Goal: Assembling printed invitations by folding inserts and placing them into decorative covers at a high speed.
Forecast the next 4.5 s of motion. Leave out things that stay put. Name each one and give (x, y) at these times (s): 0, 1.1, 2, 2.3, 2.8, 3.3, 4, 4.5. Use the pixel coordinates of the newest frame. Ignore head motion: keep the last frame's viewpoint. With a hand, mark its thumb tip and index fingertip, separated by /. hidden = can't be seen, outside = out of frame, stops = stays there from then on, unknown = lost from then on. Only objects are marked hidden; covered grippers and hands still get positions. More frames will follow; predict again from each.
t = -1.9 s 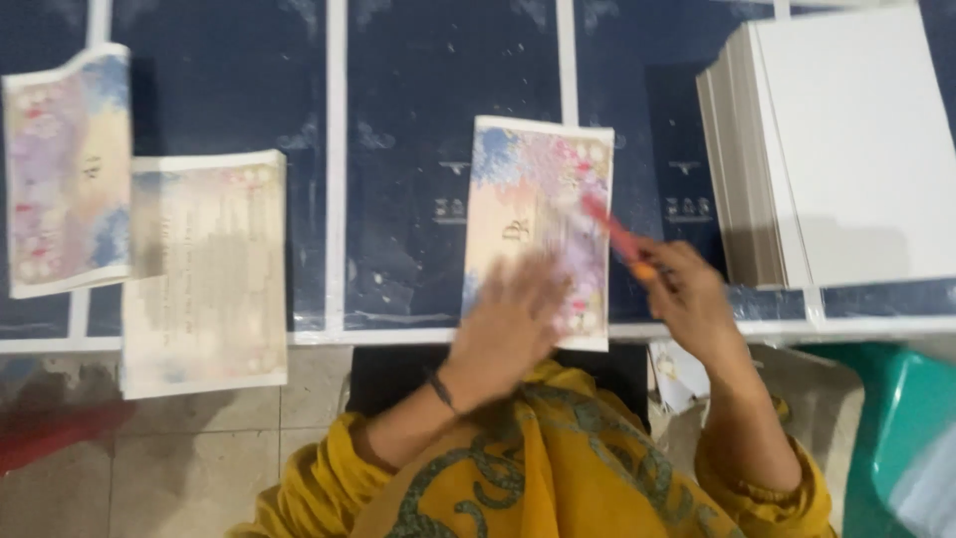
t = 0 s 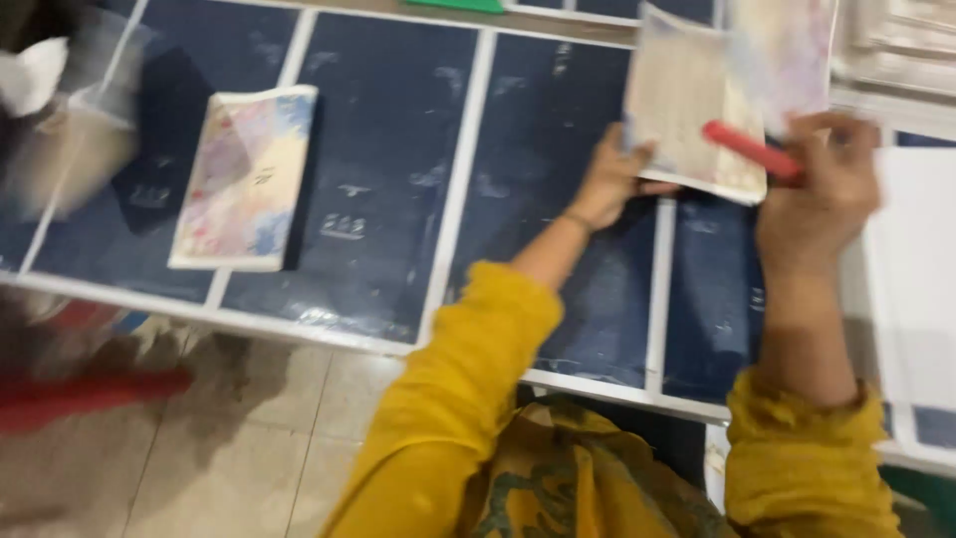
red folding stick: (754, 152) (685, 261) (673, 349) (688, 355) (715, 330) outside outside hidden
floral invitation cover: (781, 52) (701, 103) stops
floral invitation cover: (243, 179) (411, 145) (581, 266) (582, 266) (571, 274) (545, 299) (549, 298) (551, 292)
white insert sheet: (922, 284) (922, 284) (922, 284) (922, 284) (922, 284) (922, 284) (953, 278) hidden
left hand: (651, 145)/(641, 134) (341, 202)/(347, 160) (603, 398)/(593, 365) (605, 386)/(605, 364) (451, 329)/(447, 317) (386, 349)/(375, 347) (442, 321)/(427, 317) (533, 350)/(538, 318)
right hand: (804, 146)/(789, 130) (629, 285)/(623, 262) (626, 347)/(626, 336) (642, 347)/(639, 346) (690, 376)/(704, 351) (955, 321)/outside outside unknown

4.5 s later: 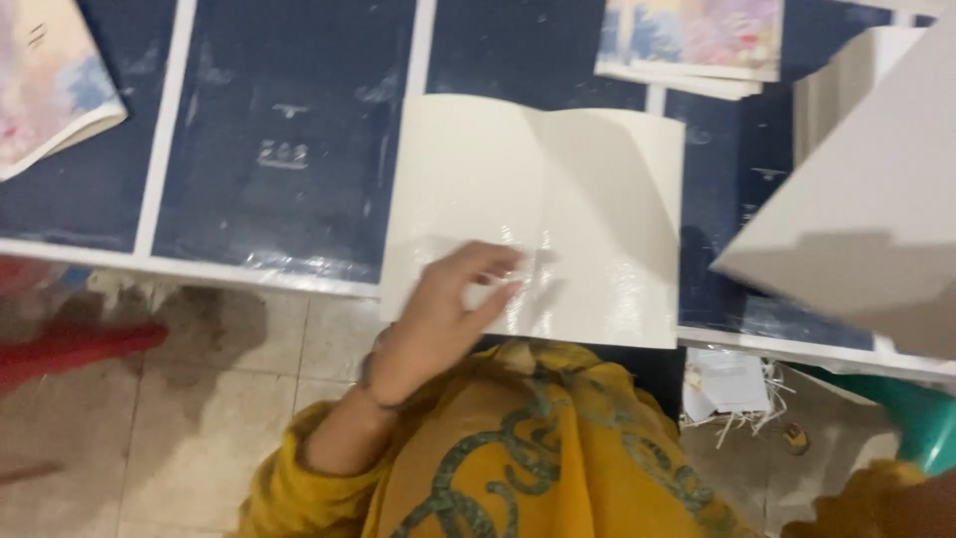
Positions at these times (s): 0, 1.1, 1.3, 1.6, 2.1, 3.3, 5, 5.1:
red folding stick: hidden (734, 249) (771, 254) (804, 276) (909, 314) hidden hidden hidden
floral invitation cover: (538, 224) (511, 214) (536, 216) stops
floral invitation cover: hidden hidden hidden hidden hidden (304, 76) (160, 112) (160, 112)
white insert sheet: hidden (623, 213) (659, 198) (734, 212) (874, 237) hidden outside outside
left hand: (518, 291)/(523, 255) (537, 300)/(535, 266) (552, 290)/(545, 261) (591, 288)/(589, 279) (631, 293)/(656, 276) (383, 119)/(375, 94) (434, 236)/(445, 214) (534, 271)/(542, 237)

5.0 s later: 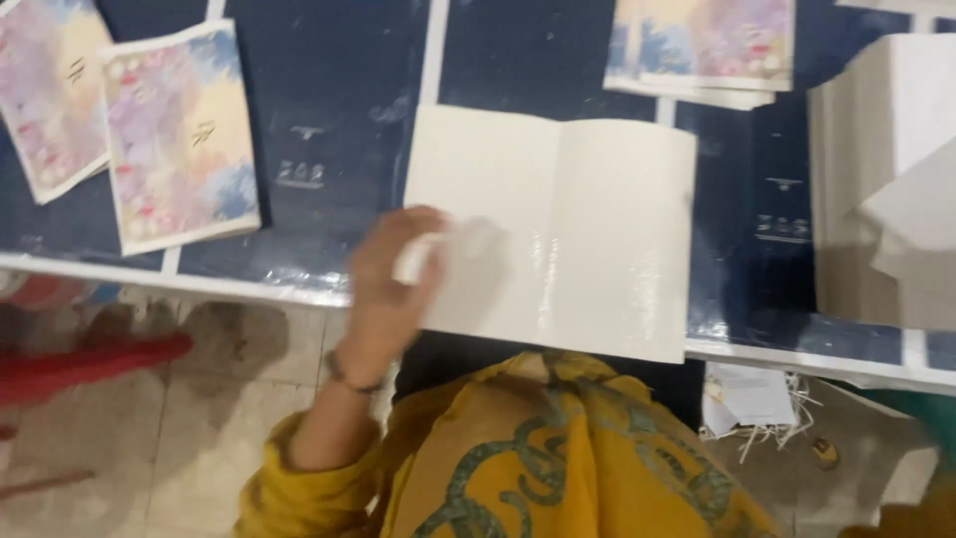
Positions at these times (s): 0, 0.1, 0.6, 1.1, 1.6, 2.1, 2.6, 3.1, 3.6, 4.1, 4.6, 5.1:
red folding stick: hidden hidden (756, 255) (733, 243) (679, 239) (677, 244) (661, 249) (694, 264) (710, 232) (637, 270) (522, 207) (639, 187)
floral invitation cover: (550, 232) (550, 232) (511, 214) (518, 221) (525, 223) (517, 226) (508, 221) (530, 250) (582, 227) (585, 225) (581, 232) (583, 239)
white insert sheet: hidden (841, 224) (646, 225) (634, 229) (617, 235) (617, 243) (617, 249) (628, 267) hidden hidden hidden hidden
left hand: (437, 252)/(447, 231) (534, 286)/(542, 252) (538, 307)/(541, 271) (535, 304)/(540, 272) (527, 309)/(538, 278) (537, 304)/(543, 263) (534, 293)/(558, 210) (470, 376)/(488, 372) (588, 281)/(596, 238) (613, 311)/(601, 247) (585, 385)/(631, 360) (527, 299)/(491, 257)

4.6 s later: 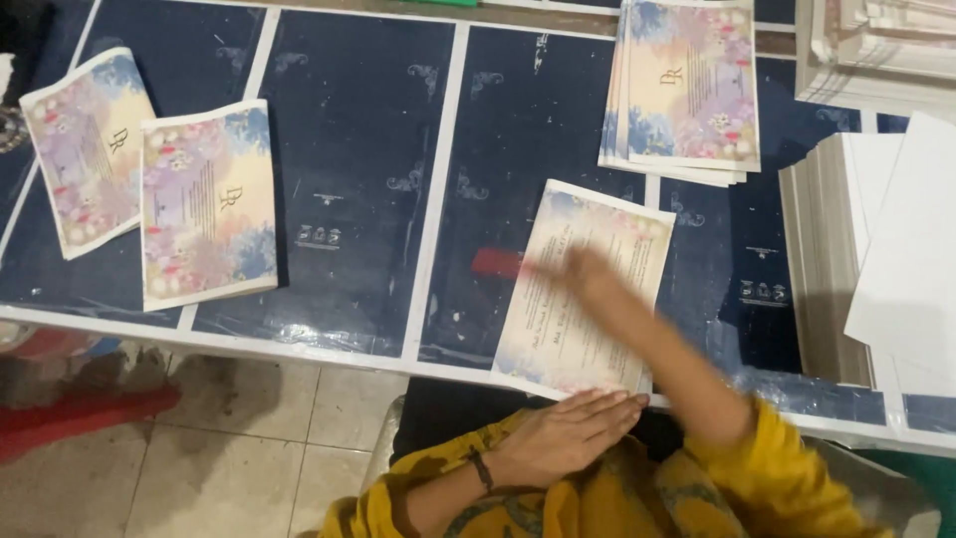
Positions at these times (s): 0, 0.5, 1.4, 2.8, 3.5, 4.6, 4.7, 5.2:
red folding stick: (530, 271) (636, 252) (750, 300) (652, 344) (648, 344) (726, 354) (697, 363) (642, 365)
floral invitation cover: (583, 291) (580, 302) (644, 117) stops
floral invitation cover: (209, 203) (209, 203) (209, 203) (587, 285) (576, 284) (557, 252) (575, 271) (558, 296)
left hand: (591, 442)/(635, 417) (534, 357)/(500, 315) (365, 189)/(352, 172) (575, 354)/(549, 273) (522, 416)/(493, 330) (506, 256)/(478, 274) (521, 237)/(530, 236) (619, 397)/(584, 384)
right hand: (543, 271)/(574, 289) (677, 268)/(612, 257) (738, 309)/(726, 301) (619, 354)/(623, 339) (617, 350)/(630, 352) (675, 397)/(673, 345) (656, 400)/(660, 370) (611, 370)/(610, 359)

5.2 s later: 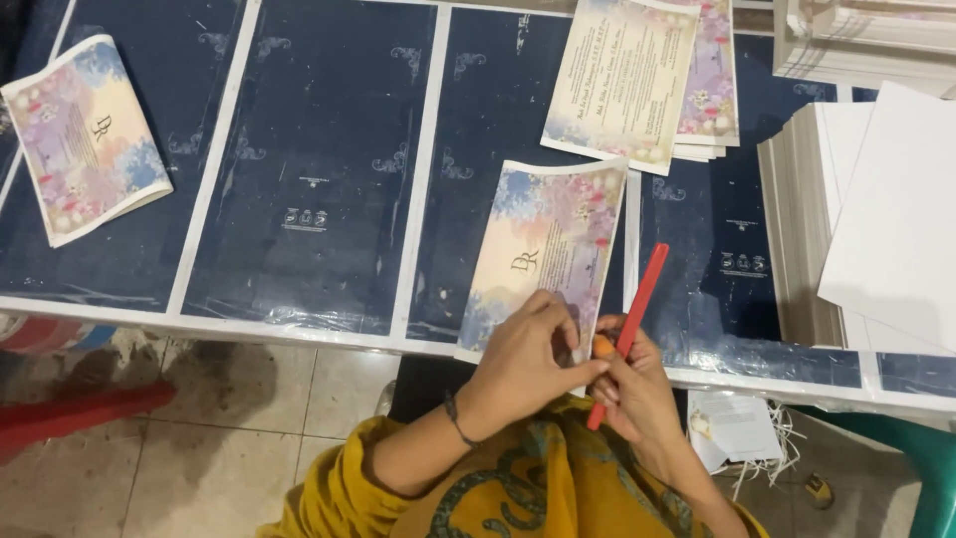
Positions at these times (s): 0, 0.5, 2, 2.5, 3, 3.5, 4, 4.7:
red folding stick: (627, 336) (620, 331) hidden hidden hidden (695, 282) (680, 265) (644, 263)
floral invitation cover: (544, 269) (544, 271) (522, 277) (521, 273) (512, 276) (497, 279) stops
white insert sheet: (896, 206) (896, 206) (930, 223) (943, 217) (826, 240) (602, 284) (581, 275) (582, 277)
left hand: (603, 363)/(569, 352) (575, 352)/(572, 341) (421, 295)/(415, 289) (431, 296)/(423, 291) (568, 334)/(571, 292) (515, 347)/(519, 320) (510, 350)/(511, 329) (500, 355)/(510, 327)
right hand: (597, 342)/(597, 331) (584, 337)/(594, 325) outside outside unknown

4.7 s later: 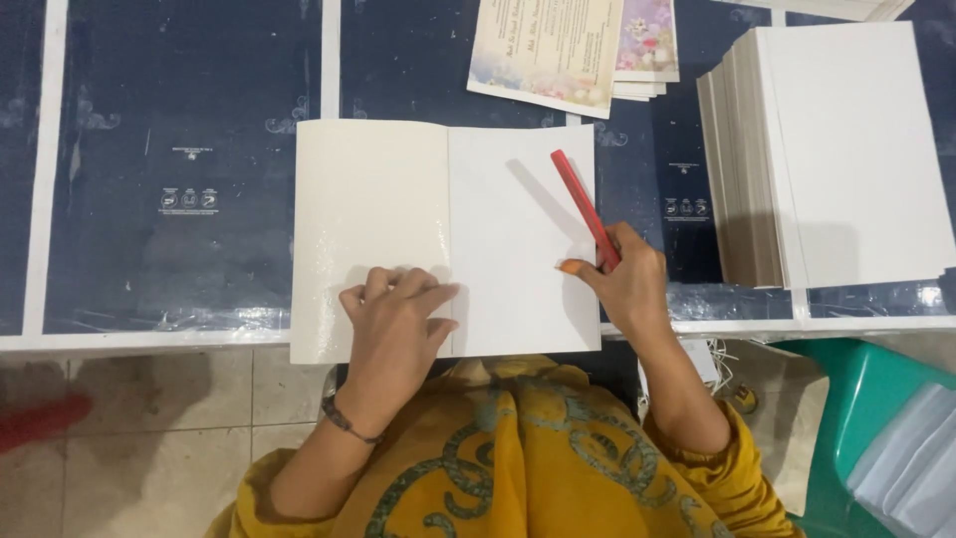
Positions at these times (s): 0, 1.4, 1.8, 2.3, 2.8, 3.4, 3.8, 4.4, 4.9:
red folding stick: (587, 214) (541, 206) (601, 218) (535, 270) (551, 217) (440, 205) (471, 174) (556, 175) (634, 189)
floral invitation cover: (433, 242) (397, 231) (491, 227) (489, 228) (494, 246) (490, 251) (491, 256) (497, 243) (475, 245)
white insert sheet: (523, 239) (490, 237) hidden hidden hidden hidden hidden hidden hidden
right hand: (564, 268)/(596, 253) (528, 264)/(561, 234) (570, 259)/(582, 242) (542, 323)/(544, 270) (581, 265)/(557, 238) (458, 220)/(423, 201) (479, 186)/(484, 196) (574, 200)/(560, 173) (648, 224)/(633, 196)

